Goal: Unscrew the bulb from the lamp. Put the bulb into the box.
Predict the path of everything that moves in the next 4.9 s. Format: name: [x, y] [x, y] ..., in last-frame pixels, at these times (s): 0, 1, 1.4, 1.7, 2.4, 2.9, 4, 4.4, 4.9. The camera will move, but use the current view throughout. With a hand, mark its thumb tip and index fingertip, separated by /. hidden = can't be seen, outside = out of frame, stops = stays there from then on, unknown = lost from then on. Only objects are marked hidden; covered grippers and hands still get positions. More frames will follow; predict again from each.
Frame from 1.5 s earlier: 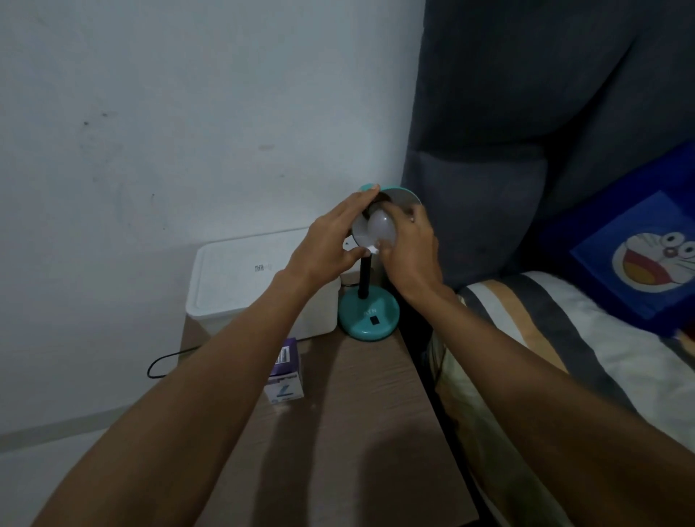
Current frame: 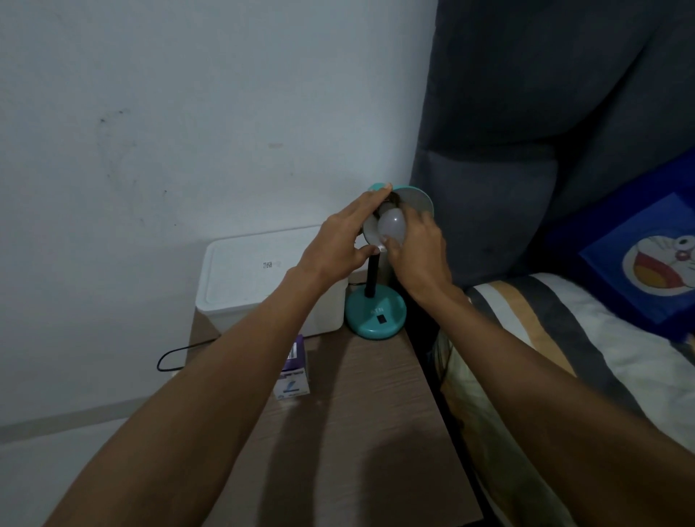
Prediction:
small white light bulb: [392, 225] [392, 224] [394, 223] [395, 223] [396, 218] [400, 221] [344, 341] [344, 352] hidden
left hand: [380, 251]/[383, 189] [379, 250]/[383, 188] [379, 250]/[383, 188] [378, 250]/[383, 187] [377, 251]/[383, 187] [375, 250]/[381, 187] [306, 372]/[268, 311] [301, 384]/[273, 335] [300, 382]/[270, 333]
right hand: [386, 237]/[400, 203] [379, 235]/[398, 203] [380, 229]/[400, 209] [391, 240]/[398, 202] [387, 229]/[395, 196] [396, 241]/[397, 205] [341, 350]/[356, 322] [345, 361]/[355, 337] [297, 347]/[292, 325]

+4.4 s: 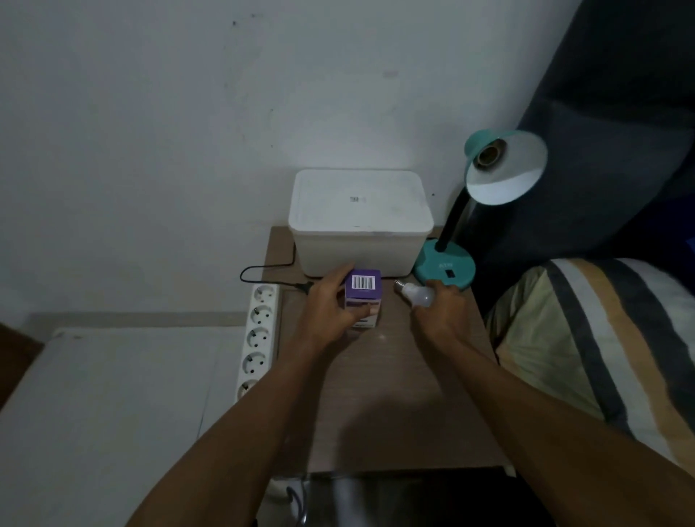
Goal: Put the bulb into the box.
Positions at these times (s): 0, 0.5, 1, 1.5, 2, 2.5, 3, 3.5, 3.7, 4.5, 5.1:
large white light bulb: hidden hidden hidden [364, 290] [364, 290] [364, 290] [356, 290] [356, 290] [357, 289] [401, 278] [411, 313]
left hand: [377, 314]/[353, 266] [375, 312]/[351, 264] [374, 312]/[350, 265] [373, 309]/[347, 260] [371, 310]/[342, 259] [370, 312]/[341, 257] [369, 310]/[342, 258] [368, 306]/[342, 256] [370, 309]/[345, 258] [374, 313]/[351, 261] [369, 312]/[349, 273]
right hand: [416, 304]/[428, 284] [379, 278]/[376, 258] [371, 292]/[359, 282] [371, 280]/[365, 268] [373, 271]/[377, 268] [361, 284]/[353, 285] [358, 281]/[350, 281] [358, 289]/[348, 283] [361, 290]/[349, 285] [416, 240]/[404, 235] [396, 271]/[390, 266]

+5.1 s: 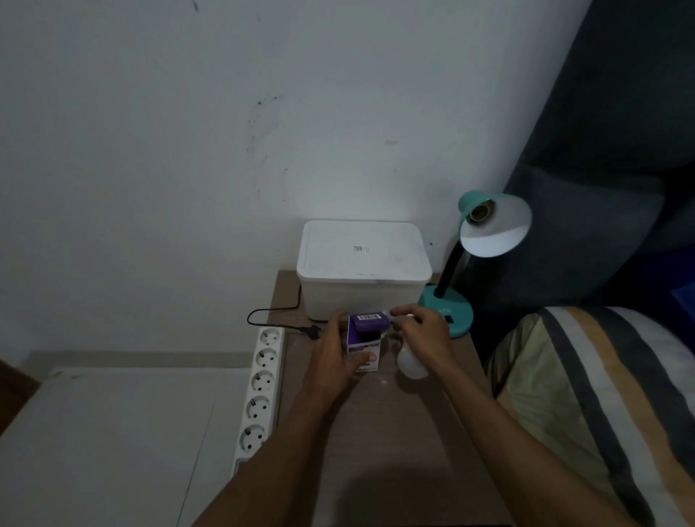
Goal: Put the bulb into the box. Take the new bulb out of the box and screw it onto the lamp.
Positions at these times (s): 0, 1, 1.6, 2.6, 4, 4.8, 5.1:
large white light bulb: [412, 359] [402, 351] [398, 370] [474, 322] [500, 228] stops
purple and white bulb carton: [365, 340] [365, 337] [365, 343] [402, 334] stops
left hand: [371, 356]/[352, 318] [373, 357]/[341, 301] [371, 354]/[358, 314] [395, 340]/[356, 284] [469, 252]/[488, 194] [475, 253]/[487, 196] [475, 249]/[486, 194]
right hand: [397, 316]/[391, 312] [385, 302]/[381, 309] [375, 342]/[380, 332] [467, 301]/[469, 303] [489, 236]/[508, 216] [502, 215]/[516, 219] [484, 230]/[509, 216]

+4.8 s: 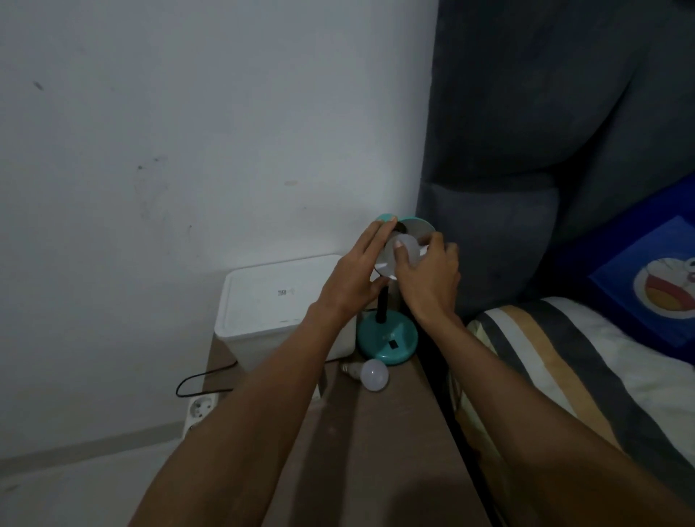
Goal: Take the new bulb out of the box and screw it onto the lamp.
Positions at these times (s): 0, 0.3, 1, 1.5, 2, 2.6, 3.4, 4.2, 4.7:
right hand: [401, 240]/[419, 240] [389, 257]/[412, 238] [398, 243]/[416, 235] [404, 239]/[423, 239] [405, 238]/[419, 239] [391, 249]/[410, 229] [403, 236]/[419, 240] [389, 250]/[411, 236] [391, 253]/[411, 231]

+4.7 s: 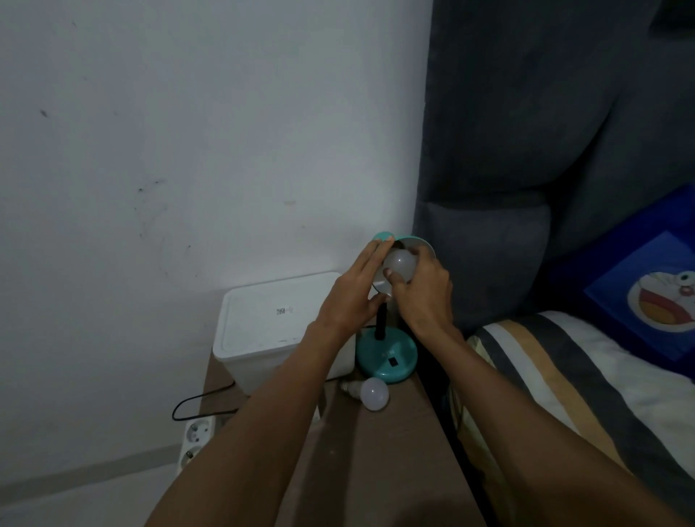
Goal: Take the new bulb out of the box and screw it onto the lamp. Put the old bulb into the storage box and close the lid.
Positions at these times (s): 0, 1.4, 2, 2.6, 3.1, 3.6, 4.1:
white storage box lid: [281, 312] [283, 312] [279, 301] [278, 376] outside outside outside
left hand: [386, 295]/[386, 239] [270, 356]/[240, 312] [267, 345]/[230, 301] [259, 453]/[213, 380] outside outside [265, 427]/[205, 397]
right hand: [389, 271]/[409, 249] [298, 347]/[328, 303] [292, 336]/[328, 293] [303, 443]/[345, 361] outside/[391, 521] outside/[403, 525] [352, 450]/[372, 411]

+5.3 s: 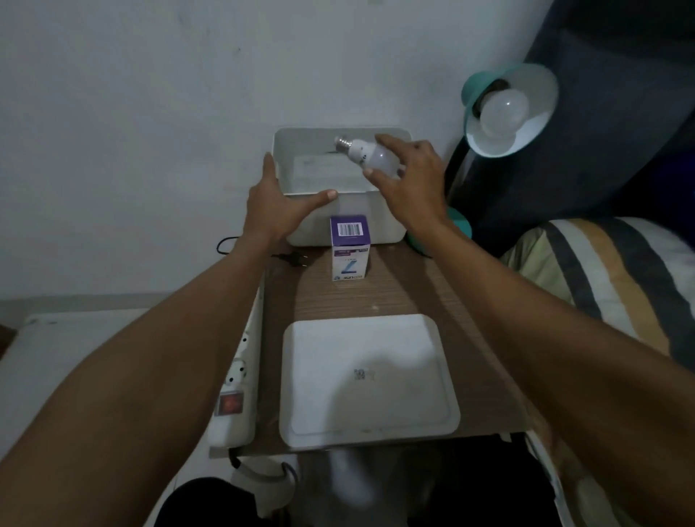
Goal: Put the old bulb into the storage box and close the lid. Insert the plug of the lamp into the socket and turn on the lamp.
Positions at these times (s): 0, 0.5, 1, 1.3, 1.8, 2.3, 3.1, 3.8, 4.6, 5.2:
small white light bulb: [371, 156] [338, 185] hidden hidden hidden hidden hidden hidden hidden hidden
white storage box lid: [367, 378] [367, 378] [367, 378] [367, 378] [368, 376] [357, 256] [346, 154] stops
black lamp plug with cord: [294, 259] [294, 259] [294, 259] [294, 259] [294, 259] [294, 259] [294, 259] [294, 259] [282, 262] [241, 284]
left hand: [338, 191]/[287, 158] [337, 192]/[283, 157] [321, 247]/[266, 222] [333, 351]/[284, 311] [362, 416]/[290, 354] [341, 302]/[277, 256] [339, 169]/[288, 160] [267, 190]/[242, 187] [266, 329]/[223, 274] [264, 328]/[221, 274]
right hand: [369, 169]/[381, 137] [341, 183]/[347, 167] [392, 200]/[397, 188] [412, 326]/[420, 312] [416, 392]/[437, 350] [407, 276]/[439, 235] [381, 160]/[399, 157] [326, 154]/[326, 144] [282, 265]/[283, 265] [240, 282]/[241, 281]

